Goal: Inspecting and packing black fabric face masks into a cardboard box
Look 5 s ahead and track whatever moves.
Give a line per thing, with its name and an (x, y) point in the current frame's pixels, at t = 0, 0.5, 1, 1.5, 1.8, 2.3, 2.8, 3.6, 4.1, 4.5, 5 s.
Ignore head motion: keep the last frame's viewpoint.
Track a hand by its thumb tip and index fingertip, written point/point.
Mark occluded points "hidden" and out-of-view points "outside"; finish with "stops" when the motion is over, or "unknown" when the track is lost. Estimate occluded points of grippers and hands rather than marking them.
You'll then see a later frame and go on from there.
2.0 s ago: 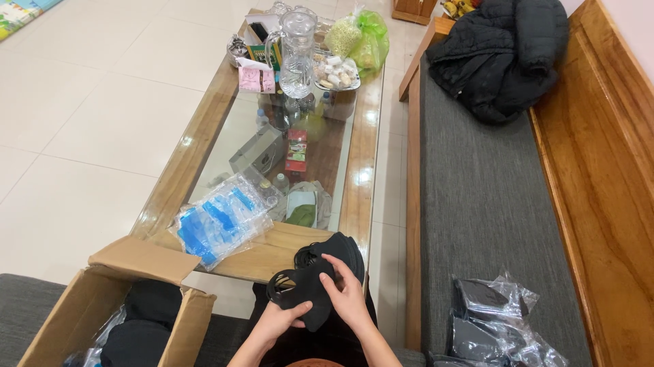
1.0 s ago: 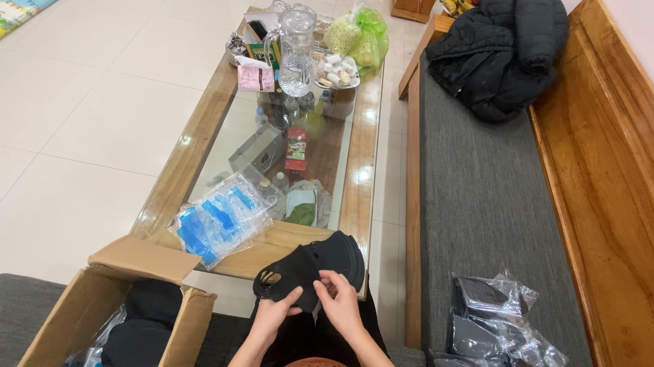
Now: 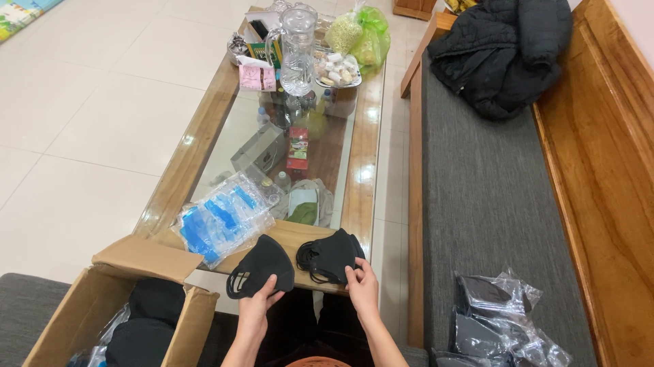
small bunch of black face masks: (262, 269) (271, 271) (281, 271) (299, 279) (303, 286) (299, 289) (284, 274) (262, 270) (277, 268) (287, 270) (302, 281)
black fabric face mask: hidden hidden hidden hidden hidden (309, 282) (300, 269) (334, 254) (335, 255) (337, 249) hidden
left hand: (274, 276)/(264, 267) (283, 279)/(277, 274) (291, 278)/(289, 280) (307, 291)/(302, 281) (312, 294)/(303, 282) (307, 296)/(304, 285) (298, 283)/(293, 276) (274, 280)/(266, 270) (288, 279)/(280, 272) (298, 280)/(291, 273) (310, 293)/(303, 282)
right hand: (349, 267)/(351, 260) (350, 270)/(357, 255) (340, 265)/(345, 253) (322, 278)/(324, 259) (324, 271)/(326, 251) (322, 275)/(320, 270) (311, 288)/(312, 281) (353, 268)/(354, 265) (353, 271)/(359, 258) (335, 268)/(337, 257) (323, 276)/(325, 255)

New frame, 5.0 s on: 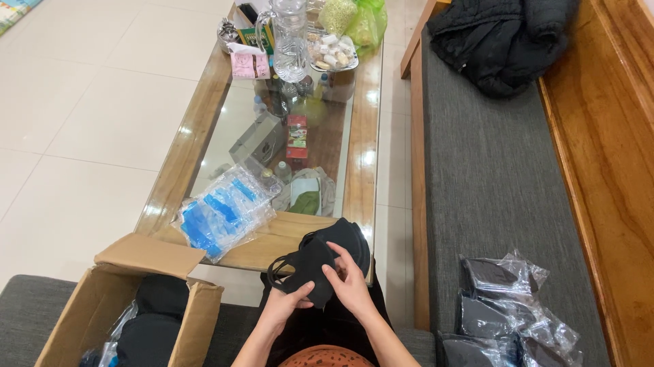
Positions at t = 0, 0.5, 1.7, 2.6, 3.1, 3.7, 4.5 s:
small bunch of black face masks: (305, 271) (307, 280) (287, 262) (267, 257) (270, 259) (282, 259) (310, 274)
black fabric face mask: hidden (314, 273) (305, 256) (336, 243) (336, 244) (337, 244) hidden
left hand: (313, 283)/(307, 272) (316, 290)/(315, 283) (305, 276)/(297, 267) (281, 268)/(280, 269) (283, 269)/(281, 274) (294, 274)/(293, 273) (317, 290)/(314, 275)
right hand: (325, 266)/(326, 244) (328, 261)/(326, 251) (317, 277)/(317, 268) (350, 256)/(354, 249) (352, 259)/(359, 245) (351, 256)/(360, 245) (328, 261)/(329, 245)

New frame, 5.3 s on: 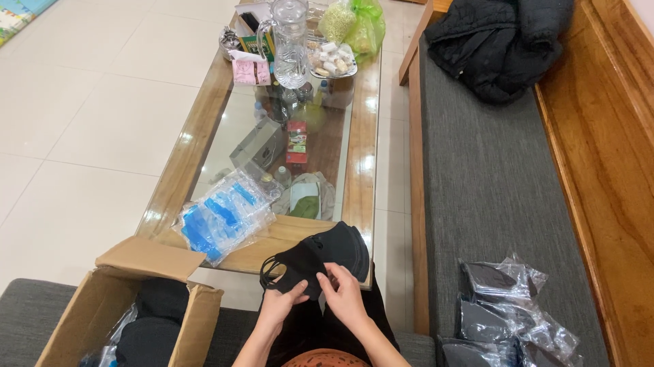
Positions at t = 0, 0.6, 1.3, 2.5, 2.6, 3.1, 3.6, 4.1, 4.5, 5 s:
small bunch of black face masks: (290, 271) (265, 260) (275, 261) (304, 270) (304, 270) (288, 276) (261, 259) (271, 259) (274, 259) (277, 259)
black fabric face mask: (305, 265) (334, 249) (334, 248) hidden hidden hidden hidden hidden hidden hidden
black fabric face mask: hidden hidden hidden hidden hidden (303, 264) (331, 249) stops
left hand: (306, 282)/(300, 270) (278, 271)/(276, 275) (285, 272)/(285, 281) (311, 284)/(308, 276) (310, 283)/(307, 274) (304, 284)/(300, 273) (270, 272)/(269, 272) (280, 272)/(280, 275) stops
right hand: (319, 275)/(320, 271) (348, 259)/(353, 251) (350, 261)/(358, 246) (324, 270)/(326, 248) (323, 271)/(323, 251) (318, 276)/(312, 267) (347, 260)/(351, 253) (350, 260)/(355, 248) (350, 261)/(361, 246) (349, 261)/(363, 247)

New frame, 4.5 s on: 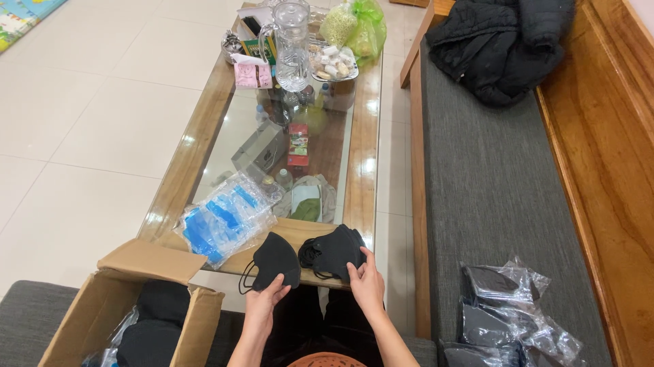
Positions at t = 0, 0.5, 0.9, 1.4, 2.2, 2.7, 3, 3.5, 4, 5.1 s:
small bunch of black face masks: (275, 262) (278, 262) (293, 264) (295, 279) hidden hidden hidden hidden hidden hidden
left hand: (282, 276)/(282, 275) (285, 276)/(284, 276) (299, 278)/(300, 287) (300, 288)/(289, 277) (283, 281)/(275, 267) (307, 282)/(305, 265) (322, 276)/(316, 249) (327, 270)/(325, 240) (326, 268)/(321, 235) (321, 268)/(328, 239)
right hand: (351, 264)/(361, 249) (350, 264)/(364, 250) (337, 263)/(333, 262) (311, 279)/(309, 275) (346, 264)/(351, 252) (344, 264)/(365, 243) (342, 263)/(366, 245) (341, 264)/(368, 244) (339, 265)/(360, 252) (334, 267)/(342, 247)

